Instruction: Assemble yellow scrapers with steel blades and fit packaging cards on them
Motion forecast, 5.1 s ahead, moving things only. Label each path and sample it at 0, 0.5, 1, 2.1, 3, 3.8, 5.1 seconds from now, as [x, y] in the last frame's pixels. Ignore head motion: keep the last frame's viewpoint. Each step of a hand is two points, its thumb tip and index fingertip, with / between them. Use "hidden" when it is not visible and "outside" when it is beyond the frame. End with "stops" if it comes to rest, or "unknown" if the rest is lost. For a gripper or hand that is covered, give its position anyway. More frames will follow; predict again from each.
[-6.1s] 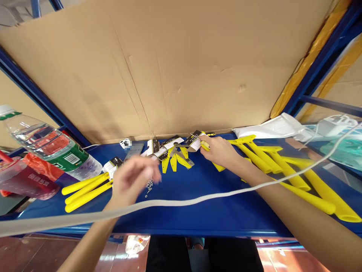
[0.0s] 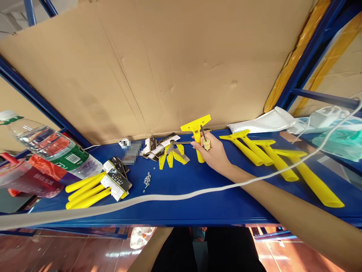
yellow scraper handle: [198, 138] [199, 137] [198, 154] [201, 147] [201, 151] [195, 153] [197, 154]
steel scraper blade: [184, 143] [184, 143] hidden [184, 126] [183, 126] [180, 125] [186, 135]
right hand: [190, 142]/[201, 145] [190, 142]/[202, 145] [184, 150]/[198, 149] [190, 143]/[203, 143] [187, 149]/[203, 147] [184, 153]/[199, 150] [185, 152]/[199, 149]

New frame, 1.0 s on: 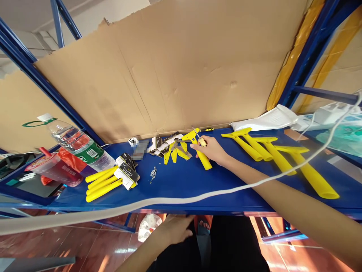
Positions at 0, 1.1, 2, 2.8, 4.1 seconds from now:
steel scraper blade: hidden [187, 125] [186, 124] [183, 124] [189, 133]
right hand: [186, 146]/[200, 145] [192, 140]/[205, 140] [189, 145]/[205, 143] [187, 149]/[201, 147] [188, 148]/[201, 146]

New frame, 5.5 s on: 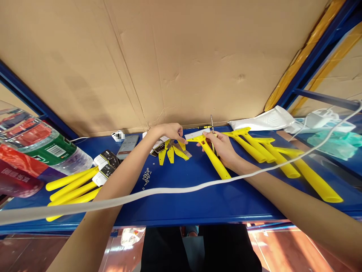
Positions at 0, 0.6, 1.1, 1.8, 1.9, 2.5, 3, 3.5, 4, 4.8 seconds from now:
yellow scraper handle: [211, 155] [211, 155] [211, 155] [211, 154] [211, 154] [208, 152] [212, 148] [212, 148] [211, 148] [212, 145]
pale yellow and black screwdriver: [213, 131] [212, 132] [213, 130] [212, 131] [213, 131] [215, 139] [216, 136] [217, 130] stops
steel scraper blade: [197, 134] [196, 135] [196, 134] [196, 134] [196, 134] hidden hidden hidden [203, 124] [210, 118]
yellow clamp plate: [182, 144] [184, 142] [190, 139] [195, 115] [198, 119] [204, 129] [205, 127] [204, 128] [204, 127] [208, 123]
left hand: [185, 145]/[181, 139] [185, 150]/[182, 143] [188, 148]/[190, 143] [191, 120]/[191, 117] [195, 125]/[195, 121] [200, 132]/[201, 130] [201, 131]/[199, 127] [200, 129]/[198, 128] [201, 127]/[202, 126] [206, 125]/[208, 122]
right hand: [199, 131]/[203, 136] [197, 131]/[203, 137] [199, 129]/[205, 137] [199, 131]/[205, 137] [200, 131]/[204, 137] [203, 130]/[204, 132] [211, 119]/[205, 132] [201, 129]/[205, 132] [204, 126]/[205, 134] [209, 127]/[206, 137]

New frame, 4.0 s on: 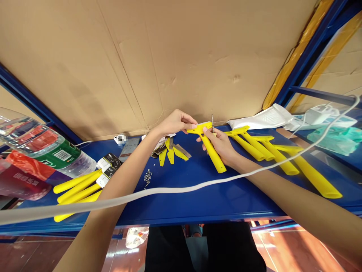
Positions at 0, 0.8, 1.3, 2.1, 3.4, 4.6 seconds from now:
yellow scraper handle: [209, 148] [209, 145] [209, 148] [210, 149] [208, 154] [198, 162]
pale yellow and black screwdriver: [213, 130] [215, 131] [215, 132] [214, 133] [201, 135] [185, 143]
steel scraper blade: [201, 125] [206, 119] [208, 122] [207, 122] hidden hidden
yellow clamp plate: [201, 128] [204, 124] [205, 126] [205, 127] [193, 136] [181, 146]
left hand: [199, 128]/[200, 127] [202, 126]/[205, 123] [203, 128]/[207, 125] [203, 130]/[207, 126] [155, 167]/[155, 164] [177, 154]/[174, 152]
right hand: [201, 127]/[203, 135] [205, 128]/[204, 138] [205, 128]/[204, 140] [204, 129]/[205, 142] [193, 137]/[196, 148] [178, 148]/[183, 157]

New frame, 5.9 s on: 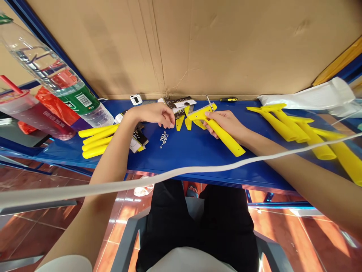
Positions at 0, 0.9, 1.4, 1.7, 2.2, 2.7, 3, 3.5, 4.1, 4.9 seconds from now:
yellow scraper handle: [219, 131] [219, 131] [218, 129] [219, 126] [216, 138] [216, 138] [216, 138] [218, 127] [219, 126] [202, 106]
pale yellow and black screwdriver: [212, 107] [214, 106] [216, 104] [220, 102] [203, 116] [203, 116] [202, 116] [220, 102] [225, 103] [227, 107]
yellow clamp plate: [203, 112] [204, 110] [206, 108] [209, 104] [195, 122] [194, 123] [194, 123] [213, 102] [220, 99] [193, 76]
left hand: [173, 129]/[173, 126] [169, 131]/[169, 128] [172, 129]/[170, 128] [179, 122]/[177, 120] [202, 120]/[197, 119] [203, 122]/[198, 117] [203, 118]/[199, 113] [202, 118]/[210, 107] [215, 119]/[220, 101] [210, 113]/[211, 81]
right hand: [202, 113]/[205, 125] [204, 112]/[205, 123] [205, 106]/[207, 120] [206, 102]/[208, 118] [193, 121]/[200, 134] [191, 123]/[199, 135] [192, 122]/[199, 134] [207, 102]/[208, 116] [215, 101]/[223, 117] [214, 103]/[213, 107]

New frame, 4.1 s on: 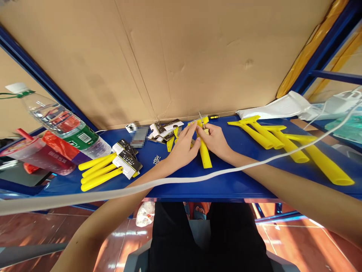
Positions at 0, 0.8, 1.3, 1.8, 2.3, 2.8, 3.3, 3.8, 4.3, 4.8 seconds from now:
yellow scraper handle: [204, 144] [186, 130] [150, 116] [151, 120] [147, 120] [151, 122] [152, 121] [153, 122] [156, 125] [172, 136]
pale yellow and black screwdriver: [204, 125] [206, 129] [196, 133] [197, 134] [188, 138] [184, 144] [182, 146] [182, 147] [189, 133] [207, 112]
yellow clamp plate: [200, 122] [174, 108] [158, 100] [160, 102] [150, 105] [153, 108] [154, 108] [156, 108] [160, 113] [184, 122]
left hand: [199, 139]/[200, 123] [193, 134]/[190, 109] [145, 128]/[143, 101] [146, 132]/[147, 98] [150, 125]/[143, 100] [155, 125]/[148, 104] [155, 126]/[149, 104] [156, 126]/[150, 104] [158, 128]/[154, 108] [173, 139]/[178, 117]
right hand: [194, 126]/[206, 136] [194, 128]/[195, 130] [191, 139]/[190, 129] [190, 138]/[195, 134] [186, 144]/[187, 133] [184, 142]/[187, 140] [183, 145]/[186, 142] [183, 145]/[185, 143] [192, 128]/[196, 128] [212, 106]/[217, 109]

